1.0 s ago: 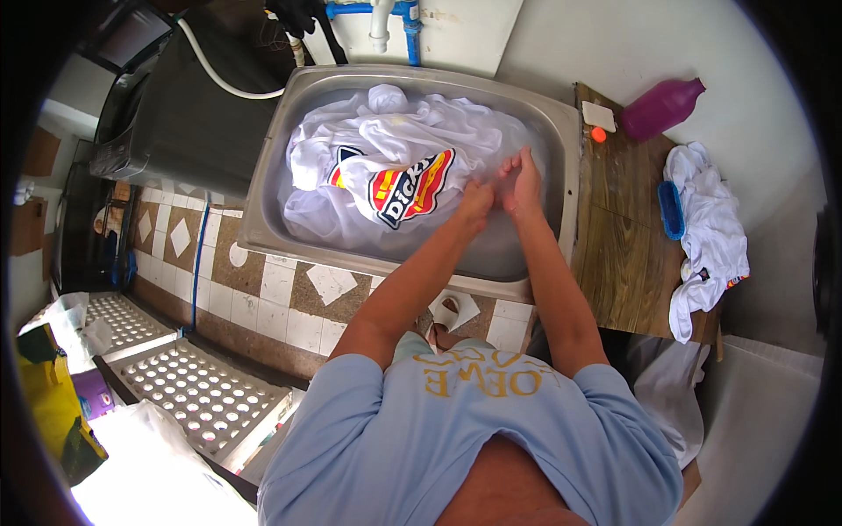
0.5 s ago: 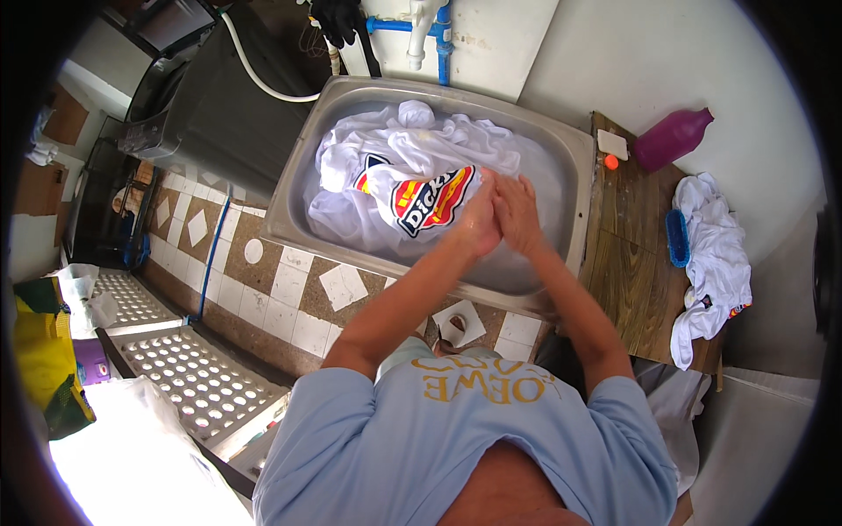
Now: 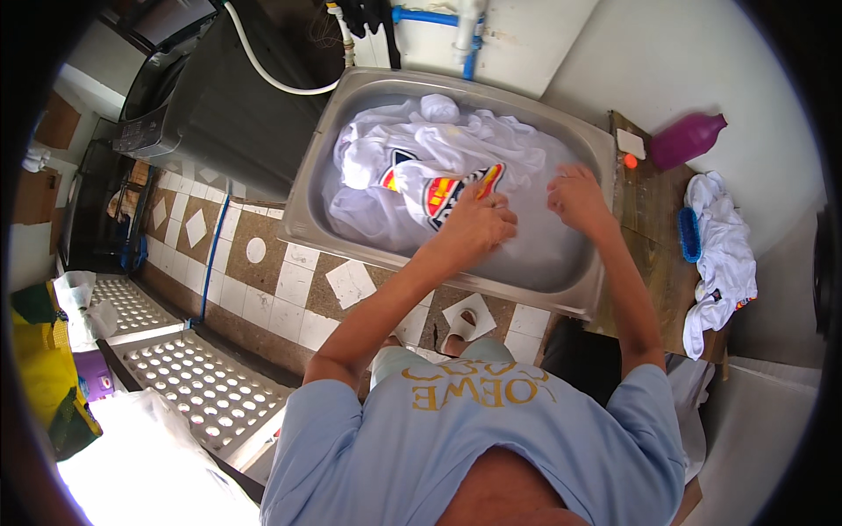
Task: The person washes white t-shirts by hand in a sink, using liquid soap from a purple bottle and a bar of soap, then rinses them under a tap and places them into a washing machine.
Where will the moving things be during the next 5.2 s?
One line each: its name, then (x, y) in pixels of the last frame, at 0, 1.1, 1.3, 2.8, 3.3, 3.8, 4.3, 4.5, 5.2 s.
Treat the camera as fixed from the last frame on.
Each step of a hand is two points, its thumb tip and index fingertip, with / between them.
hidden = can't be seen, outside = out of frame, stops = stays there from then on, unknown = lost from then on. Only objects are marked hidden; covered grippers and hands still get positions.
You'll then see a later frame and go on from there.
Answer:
white t-shirt with Dickies logo: (432, 175) (432, 175) (432, 175) (432, 170) (442, 185) (436, 190) (433, 192) (435, 192) (445, 187)
left hand: (515, 243)/(525, 224) (282, 360)/(285, 358) (259, 323)/(262, 321) (465, 172)/(483, 152) (451, 182)/(464, 165) (448, 186)/(461, 168) (447, 184)/(460, 168) (444, 185)/(457, 168) (444, 187)/(457, 174)
right hand: (566, 170)/(551, 164) (425, 352)/(427, 349) (364, 309)/(367, 314) (506, 17)/(521, 33) (499, 15)/(492, 14) (502, 9)/(491, 10) (498, 146)/(507, 137) (490, 162)/(497, 153) (554, 195)/(554, 191)

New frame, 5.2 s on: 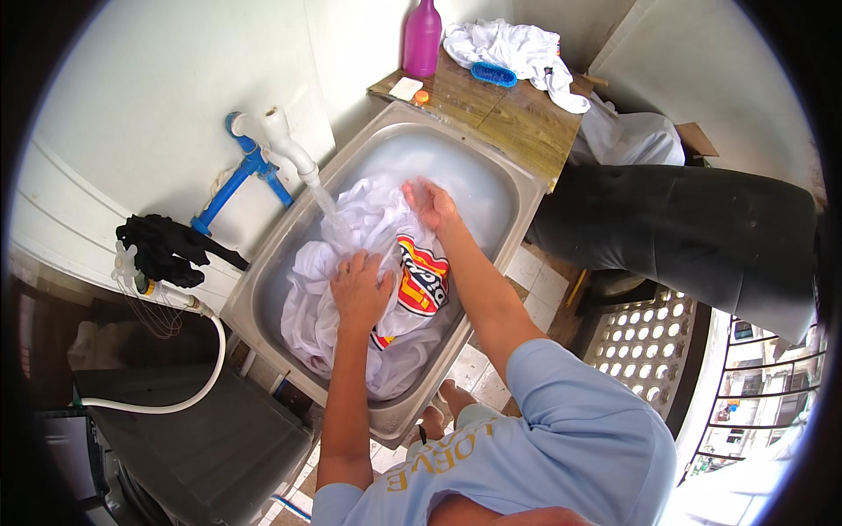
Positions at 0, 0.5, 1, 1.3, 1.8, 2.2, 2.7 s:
white plastic tap handle: (275, 117) (275, 117) (276, 113) (277, 111) (278, 107) (261, 122) (263, 145)
left hand: (386, 276)/(377, 260) (387, 275)/(378, 259) (389, 272)/(379, 259) (389, 272)/(380, 260) (383, 271)/(375, 258) (384, 270)/(376, 257) (388, 258)/(377, 261)
right hand: (419, 180)/(413, 179) (413, 174)/(421, 189) (408, 191)/(407, 181) (406, 205)/(401, 190) (304, 100)/(285, 83) (288, 118)/(285, 98) (345, 150)/(303, 105)

